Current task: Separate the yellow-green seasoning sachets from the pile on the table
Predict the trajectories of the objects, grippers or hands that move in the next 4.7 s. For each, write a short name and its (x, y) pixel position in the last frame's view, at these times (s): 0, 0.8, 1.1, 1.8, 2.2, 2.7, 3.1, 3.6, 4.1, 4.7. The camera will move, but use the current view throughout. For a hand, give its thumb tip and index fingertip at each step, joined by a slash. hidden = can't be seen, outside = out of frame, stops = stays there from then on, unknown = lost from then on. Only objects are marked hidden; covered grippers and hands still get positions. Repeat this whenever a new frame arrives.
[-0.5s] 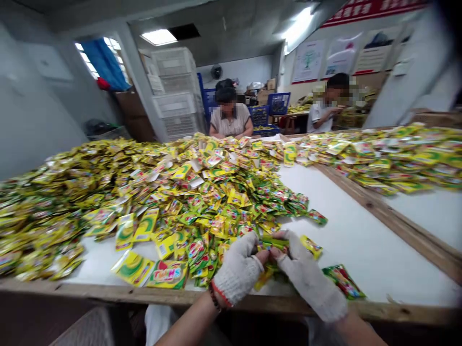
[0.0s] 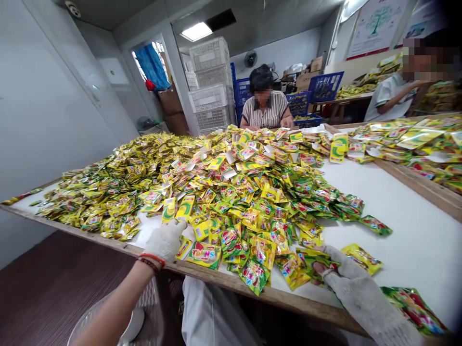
yellow-green carton: (180, 247) (246, 238) (265, 249) (296, 261) (298, 263) (302, 265) (306, 264) (439, 196) hidden hidden
bunch of yellow-green sachets: (315, 261) (323, 256) (307, 246) (308, 247) (316, 256) hidden hidden hidden hidden hidden
bunch of yellow-green sachets: (361, 259) (361, 259) (361, 259) (361, 259) (361, 259) (361, 259) (361, 259) (361, 259) (359, 254) (321, 251)
left hand: (180, 236)/(190, 228) (241, 244)/(240, 233) (253, 255)/(257, 230) (278, 266)/(287, 240) (279, 266)/(289, 239) (282, 267)/(293, 243) (306, 277)/(292, 242) (287, 225)/(279, 223) (289, 225)/(288, 221) (314, 252)/(308, 249)
right hand: (314, 261)/(311, 246) (326, 250)/(324, 241) (314, 244)/(305, 234) (315, 249)/(306, 244) (326, 261)/(322, 261) (322, 271)/(310, 269) (321, 272)/(320, 287) (449, 241)/(428, 240) (355, 260)/(360, 246) (320, 258)/(313, 250)

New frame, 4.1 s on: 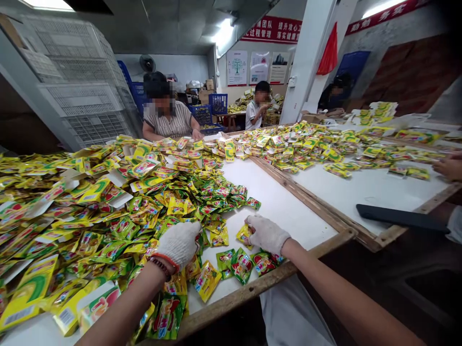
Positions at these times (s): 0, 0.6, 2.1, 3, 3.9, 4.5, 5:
yellow-green carton: (99, 307) (99, 307) (171, 290) (183, 293) (295, 149) hidden hidden
bunch of yellow-green sachets: (245, 235) (212, 256) (204, 266) hidden hidden hidden hidden
bunch of yellow-green sachets: hidden hidden hidden hidden (133, 284) (113, 296) (163, 272)
left hand: (194, 239)/(195, 233) (203, 264)/(207, 258) (151, 314)/(159, 278) (174, 306)/(177, 275) (134, 283)/(128, 273) (113, 301)/(109, 290) (151, 284)/(154, 270)
right hand: (246, 240)/(248, 227) (213, 264)/(211, 256) (200, 264)/(200, 257) (206, 295)/(204, 297) (292, 184)/(280, 178) (153, 253)/(162, 250) (165, 275)/(179, 273)

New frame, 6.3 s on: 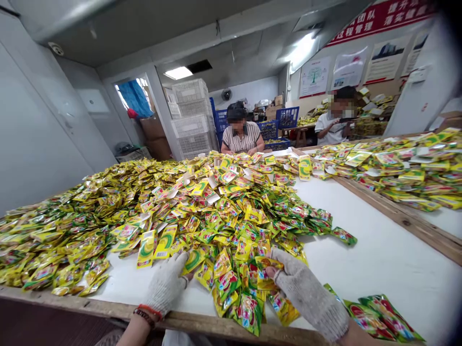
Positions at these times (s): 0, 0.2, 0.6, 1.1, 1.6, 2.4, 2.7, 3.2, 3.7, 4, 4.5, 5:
yellow-green carton: (192, 260) (184, 256) (248, 268) (259, 280) (270, 284) (285, 292) (331, 223) hidden hidden hidden hidden hidden
bunch of yellow-green sachets: (267, 269) (271, 271) (280, 270) (284, 273) (283, 268) hidden hidden hidden hidden hidden hidden hidden
bunch of yellow-green sachets: hidden hidden hidden hidden hidden hidden (339, 299) (327, 293) (351, 271) (352, 272) (320, 276) (323, 283)
left hand: (185, 271)/(186, 252) (184, 263)/(181, 251) (251, 279)/(235, 248) (243, 291)/(251, 260) (256, 293)/(258, 264) unknown
right hand: (264, 265)/(261, 255) (266, 270)/(262, 261) (276, 261)/(269, 257) (287, 266)/(284, 266) (287, 275)/(282, 265) (296, 287)/(288, 287) (352, 237)/(347, 240) (329, 305)/(317, 273) (350, 272)/(342, 266) (351, 270)/(343, 264) (324, 269)/(317, 266) (323, 273)/(319, 266)

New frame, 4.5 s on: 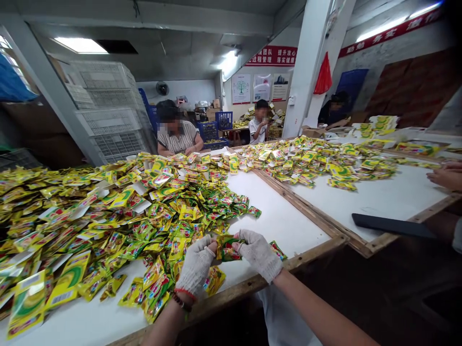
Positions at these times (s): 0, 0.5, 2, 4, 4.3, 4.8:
yellow-green carton: (69, 279) (69, 279) (163, 265) (199, 279) (239, 213) hidden
bunch of yellow-green sachets: (227, 248) (227, 252) (219, 261) hidden hidden hidden
left hand: (220, 242)/(218, 248) (223, 252)/(218, 256) (154, 284)/(150, 262) unknown
right hand: (235, 242)/(233, 241) (233, 245)/(233, 241) (216, 257)/(220, 249) (209, 274)/(214, 281) (249, 219)/(248, 222) (223, 246)/(225, 236)

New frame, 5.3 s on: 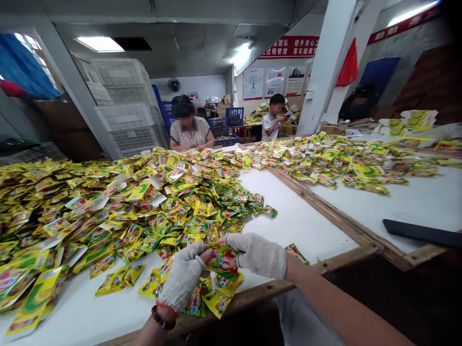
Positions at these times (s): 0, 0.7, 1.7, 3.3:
yellow-green carton: (38, 300) (27, 276) (202, 268) (217, 247)
bunch of yellow-green sachets: (222, 259) (221, 250) (232, 245) hidden
left hand: (214, 250)/(212, 258) (86, 268)/(70, 264) (204, 275)/(199, 250) (222, 252)/(217, 246)
right hand: (231, 262)/(220, 242) (221, 249)/(224, 237) (229, 242)/(228, 231) (224, 251)/(222, 240)

